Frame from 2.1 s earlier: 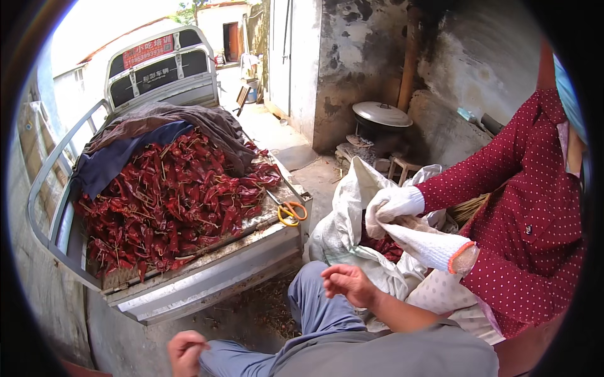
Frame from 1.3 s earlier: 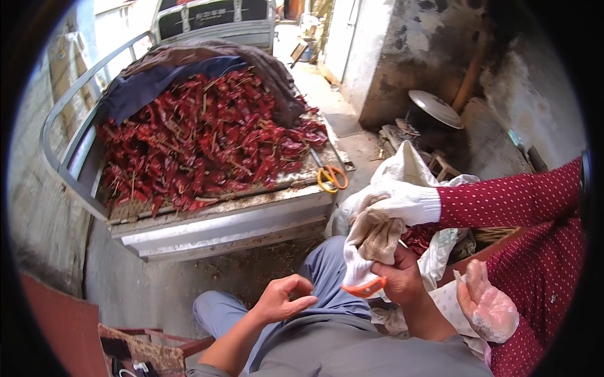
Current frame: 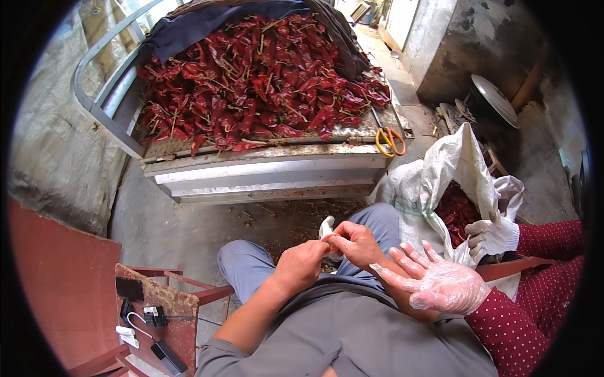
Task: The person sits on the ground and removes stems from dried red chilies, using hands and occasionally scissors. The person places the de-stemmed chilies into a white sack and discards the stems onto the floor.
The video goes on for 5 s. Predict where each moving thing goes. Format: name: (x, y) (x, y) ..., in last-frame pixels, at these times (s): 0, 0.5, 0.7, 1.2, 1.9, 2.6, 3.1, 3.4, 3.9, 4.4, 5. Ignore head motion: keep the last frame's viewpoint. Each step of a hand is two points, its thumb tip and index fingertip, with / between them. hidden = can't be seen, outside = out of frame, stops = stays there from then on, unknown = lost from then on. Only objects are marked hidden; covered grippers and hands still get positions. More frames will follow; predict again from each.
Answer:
left hand: (318, 258)/(326, 250) (314, 232)/(318, 214) (299, 212)/(306, 192) (288, 203)/(320, 197) (326, 194)/(327, 187) (332, 207)/(336, 210) (316, 208)/(319, 210) (317, 213)/(320, 214) (355, 226)/(355, 231) (344, 216)/(342, 223) (346, 233)/(344, 234)
right hand: (331, 244)/(338, 241) (308, 250)/(316, 248) (308, 258)/(316, 256) (302, 257)/(311, 254) (318, 263)/(328, 260) (368, 229)/(366, 236) (444, 260)/(447, 265) (417, 266)/(424, 275) (405, 225)/(406, 213) (359, 226)/(360, 210) (350, 256)/(343, 250)

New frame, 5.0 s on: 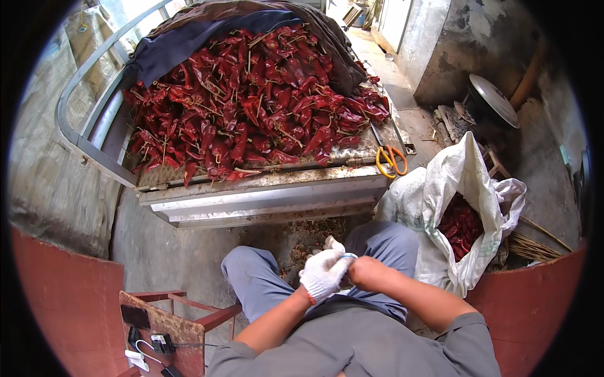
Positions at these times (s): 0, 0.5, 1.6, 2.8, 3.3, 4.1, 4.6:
left hand: (347, 260)/(345, 261) (358, 270)/(347, 271) (342, 278)/(343, 272) (324, 198)/(324, 188) (318, 214)/(319, 209) (302, 235)/(291, 222) (311, 219)/(306, 210)
right hand: (352, 279)/(346, 273) (334, 235)/(322, 236) (335, 208)/(339, 197) (328, 205)/(326, 178) (319, 225)/(326, 218) (342, 179)/(345, 173) (344, 159)/(350, 157)

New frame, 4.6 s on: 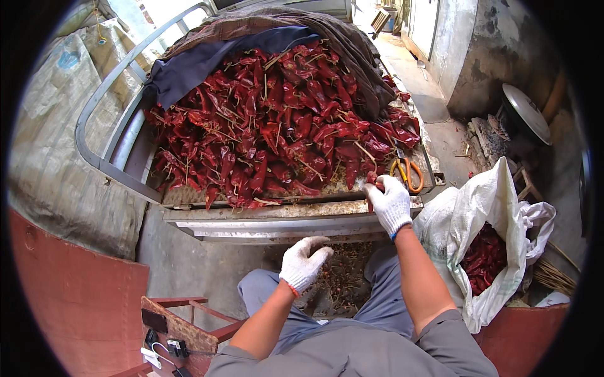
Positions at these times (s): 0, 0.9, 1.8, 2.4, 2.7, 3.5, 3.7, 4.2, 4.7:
long-stemmed dried red chili: (371, 186) (333, 261) (351, 270) (354, 263) (358, 275) hidden hidden hidden hidden
dried red chili: (304, 189) (304, 189) (304, 189) (304, 189) (304, 189) (304, 189) (304, 189) (303, 192) (317, 212)
left hand: (329, 251)/(326, 240) (326, 256)/(328, 255) (339, 258)/(341, 261) (333, 253)/(334, 259) (320, 239)/(325, 245) (310, 261)/(314, 247) (315, 269)/(321, 255) (300, 198)/(303, 187) (315, 226)/(318, 218)
right hand: (367, 190)/(373, 186) (332, 272)/(335, 267) (348, 278)/(349, 279) (335, 274)/(344, 271) (345, 278)/(349, 274) (428, 278)/(438, 261) (431, 262)/(440, 246) (393, 261)/(393, 248) (326, 211)/(315, 220)

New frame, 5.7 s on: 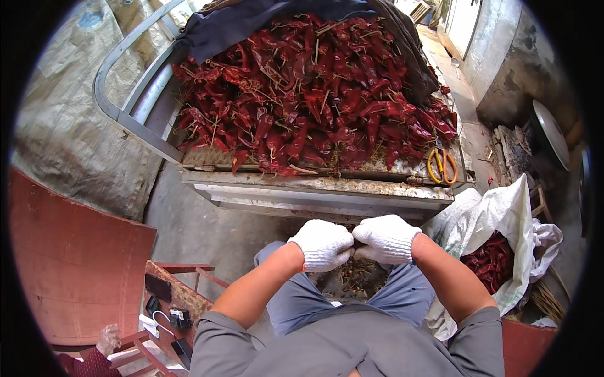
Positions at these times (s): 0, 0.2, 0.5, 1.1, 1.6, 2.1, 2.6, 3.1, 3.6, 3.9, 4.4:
orange and yellow scissors: (440, 157) (440, 157) (440, 157) (439, 157) (446, 171) (406, 238) (371, 266) (371, 265) (369, 273) (367, 276) (372, 272)
dried red chili: (354, 241) (354, 249) (356, 249) (334, 253) (343, 252) (347, 243) (336, 241) (337, 246) (333, 251) (336, 251) (339, 248)
left hand: (348, 254)/(342, 249) (347, 252)/(347, 255) (329, 244)/(335, 247) (331, 252)/(338, 235) (341, 259)/(348, 250) (346, 248)/(352, 244) (335, 245)/(339, 241) (336, 250)/(340, 247) (337, 254)/(340, 252) (334, 256)/(338, 253) (338, 251)/(342, 248)
right hand: (356, 256)/(363, 246) (350, 260)/(356, 254) (349, 256)/(349, 252) (431, 172)/(440, 169) (449, 186)/(452, 188) (400, 257)/(408, 242) (372, 283)/(381, 259) (373, 285)/(381, 260) (365, 289)/(380, 274) (358, 291)/(364, 289) (366, 290)/(373, 270)

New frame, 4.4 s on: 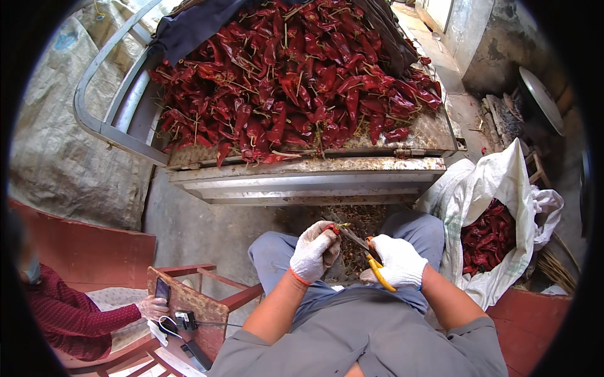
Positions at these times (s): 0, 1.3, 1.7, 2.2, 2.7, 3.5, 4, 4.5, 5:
orange and yellow scissors: (369, 251) (365, 251) (363, 251) (360, 250) (401, 222) (439, 135) stops
dried red chili: (332, 229) (330, 236) (331, 232) (331, 232) (329, 233) (326, 235) (341, 222) (333, 232) (326, 241)
dried red chili: (396, 135) (396, 135) (396, 135) (396, 135) (396, 135) (400, 136) (389, 193) (360, 235) (359, 257)
left hand: (331, 232)/(336, 229) (329, 243)/(333, 239) (331, 237)/(335, 238) (329, 234)/(334, 234) (327, 234)/(333, 239) (327, 246)/(330, 224) (355, 224)/(356, 209) (348, 237)/(346, 235) (348, 258)/(350, 262)
right hand: (365, 270)/(370, 249) (365, 269)/(374, 246) (363, 269)/(372, 248) (358, 265)/(368, 246) (392, 236)/(407, 232) (400, 145)/(405, 129) (390, 192)/(374, 182) (370, 232)/(366, 206) (359, 270)/(359, 257)

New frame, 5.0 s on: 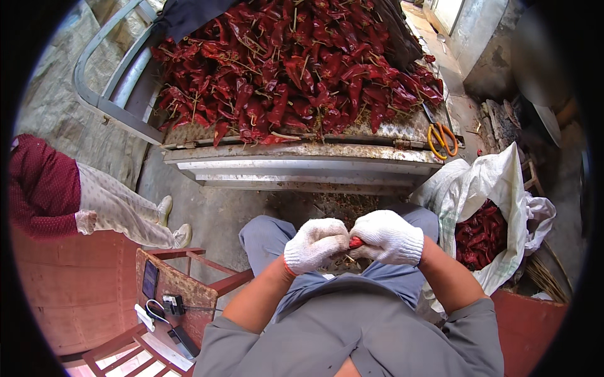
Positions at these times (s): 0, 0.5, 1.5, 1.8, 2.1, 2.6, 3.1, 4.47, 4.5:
orange and yellow scissors: (438, 132) (438, 132) (438, 132) (433, 131) (440, 161) (374, 243) (366, 249) (440, 141) (442, 138)
dried red chili: (356, 242) (360, 229) (335, 227) (335, 227) (342, 223) (334, 229) (331, 231) (335, 224) (337, 223)
left hand: (343, 243)/(345, 248) (334, 238)/(323, 221) (339, 234)/(335, 224) (337, 236)/(331, 227) (341, 233)/(338, 223) (330, 235)/(334, 225) (328, 239)/(332, 233) (325, 232)/(331, 218) (326, 232)/(332, 218)
right hand: (354, 257)/(354, 243) (355, 238)/(345, 219) (418, 169)/(426, 147) (441, 146)/(443, 137) (438, 175)/(439, 170) (374, 269)/(383, 236) (366, 282)/(378, 246) (438, 157)/(447, 159) (437, 153)/(445, 154)

